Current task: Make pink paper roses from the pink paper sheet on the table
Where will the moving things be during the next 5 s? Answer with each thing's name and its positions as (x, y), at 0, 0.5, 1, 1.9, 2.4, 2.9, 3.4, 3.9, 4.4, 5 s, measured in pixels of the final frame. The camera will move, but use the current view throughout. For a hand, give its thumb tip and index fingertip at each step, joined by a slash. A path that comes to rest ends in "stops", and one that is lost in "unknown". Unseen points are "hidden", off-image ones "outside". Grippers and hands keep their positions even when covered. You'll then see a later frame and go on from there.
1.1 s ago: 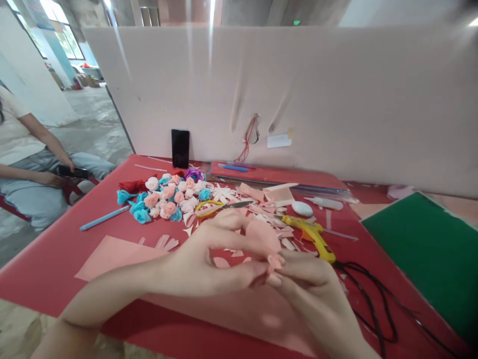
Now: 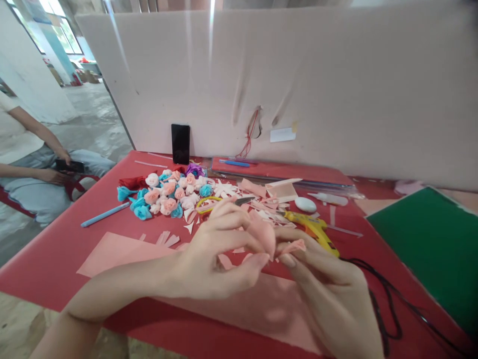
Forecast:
pink paper rose on a wire stem: (297, 246) (306, 251) (276, 261) (273, 254) (272, 255) (272, 254) (271, 255) (285, 250) (283, 256) (272, 243)
pink paper petal: (262, 234) (271, 246) (278, 249) (280, 249) (278, 248) (280, 256) (280, 257) (273, 252) (276, 271) (272, 258)
left hand: (264, 251)/(265, 265) (271, 262)/(262, 255) (271, 247)/(276, 250) (272, 255)/(279, 257) (270, 256)/(282, 258) (269, 260)/(283, 263) (271, 261)/(281, 261) (266, 241)/(281, 241) (272, 268)/(285, 264) (268, 253)/(264, 254)
right hand: (275, 252)/(265, 261) (282, 256)/(276, 261) (271, 255)/(261, 266) (275, 254)/(267, 264) (274, 252)/(272, 258) (267, 257)/(266, 263) (268, 258)/(265, 263) (273, 257)/(272, 275) (261, 267)/(261, 286) (258, 267)/(262, 275)

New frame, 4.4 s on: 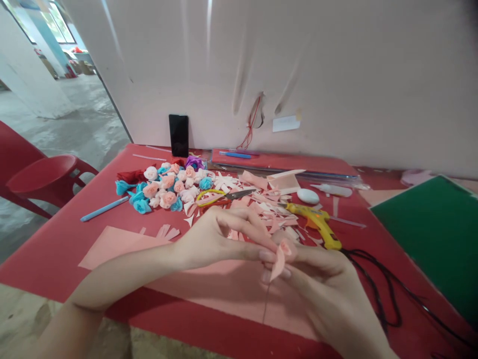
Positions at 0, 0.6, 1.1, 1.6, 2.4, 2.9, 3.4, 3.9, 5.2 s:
pink paper rose on a wire stem: (286, 249) (274, 236) (273, 240) (277, 251) (280, 260) (277, 264) (276, 261) (272, 271) (271, 269)
pink paper petal: (278, 264) (274, 251) (279, 248) hidden hidden (279, 269) (282, 273) (278, 282) (276, 271)
left hand: (273, 261)/(288, 258) (270, 246)/(265, 248) (272, 248)/(260, 251) (270, 247)/(275, 244) (271, 252)/(279, 258) unknown
right hand: (262, 260)/(262, 280) (259, 261)/(263, 268) (271, 253)/(267, 265) (273, 257)/(273, 275) (278, 269)/(283, 291) (277, 268)/(278, 285) (270, 272)/(282, 302) (263, 277)/(266, 300) (268, 277)/(265, 307)

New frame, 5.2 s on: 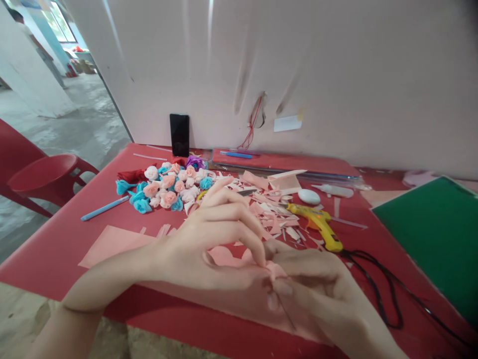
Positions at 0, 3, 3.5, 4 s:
pink paper rose on a wire stem: (273, 270) (274, 265) (274, 250) (275, 258)
pink paper petal: (279, 272) (276, 274) (275, 256) hidden
right hand: (270, 279)/(267, 309) (261, 264)/(247, 281) (265, 254)/(249, 250) (279, 257)/(268, 271)

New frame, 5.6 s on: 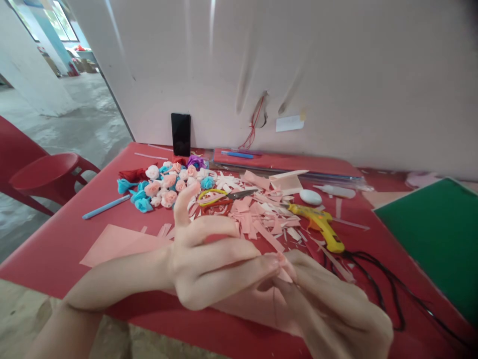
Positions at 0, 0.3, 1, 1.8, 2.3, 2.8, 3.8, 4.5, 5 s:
pink paper rose on a wire stem: (283, 264) (287, 262) (294, 267) (284, 266) (283, 267) (277, 271) (269, 273) (268, 265) (261, 259)
right hand: (273, 266)/(260, 283) (270, 262)/(259, 273) (282, 265)/(267, 275) (269, 260)/(253, 269) (279, 262)/(266, 275) (284, 274)/(290, 311) (270, 281)/(266, 320) (285, 278)/(276, 302) (278, 268)/(268, 284)

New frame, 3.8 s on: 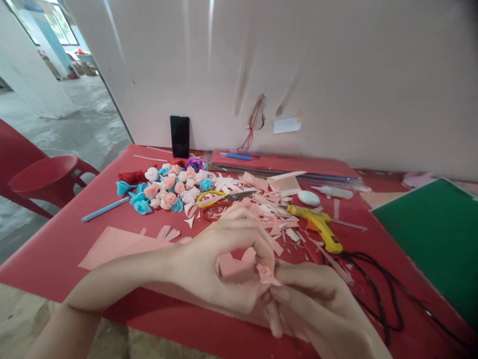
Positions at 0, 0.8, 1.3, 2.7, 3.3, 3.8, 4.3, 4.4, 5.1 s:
pink paper rose on a wire stem: (266, 273) (265, 266) (258, 260) (256, 267) (261, 264) (264, 267) (275, 276) (274, 277) (268, 276)
left hand: (269, 286)/(264, 280) (273, 271)/(266, 268) (260, 262)/(261, 267) (260, 283)/(257, 278) (265, 274)/(258, 272) (268, 273)/(263, 268) (274, 292)/(276, 276) (275, 292)/(275, 281) (275, 281)/(266, 277)
right hand: (267, 282)/(263, 320) (282, 278)/(273, 302) (275, 268)/(265, 284) (263, 271)/(264, 305) (266, 269)/(274, 311) (289, 267)/(265, 273) (295, 256)/(273, 260) (296, 256)/(274, 261) (290, 255)/(272, 263)

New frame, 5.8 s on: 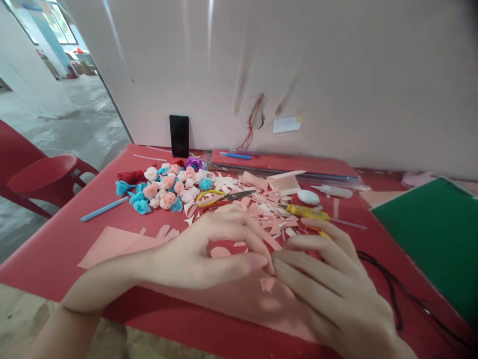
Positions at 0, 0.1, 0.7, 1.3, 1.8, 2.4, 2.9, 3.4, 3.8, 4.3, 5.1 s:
pink paper rose on a wire stem: (267, 284) (264, 283) (261, 284) (264, 289) (261, 283) (265, 293) (248, 306) (260, 302) (265, 290) (294, 278) (300, 288)
left hand: (269, 262)/(266, 280) (267, 266)/(262, 286) (260, 266)/(254, 278) (267, 304)/(263, 289) (259, 283)/(267, 281) (263, 298)/(259, 293) (260, 301)/(247, 307) (266, 298)/(256, 299) (271, 274)/(266, 283) (278, 269)/(282, 277) (280, 284)/(281, 288)
right hand: (285, 259)/(265, 271) (285, 260)/(265, 273) (285, 269)/(261, 273) (288, 285)/(267, 273) (295, 284)/(266, 277) (274, 289)/(265, 310) (268, 293)/(248, 310) (272, 287)/(257, 313) (277, 270)/(263, 295) (287, 265)/(284, 289) (290, 278)/(278, 298)

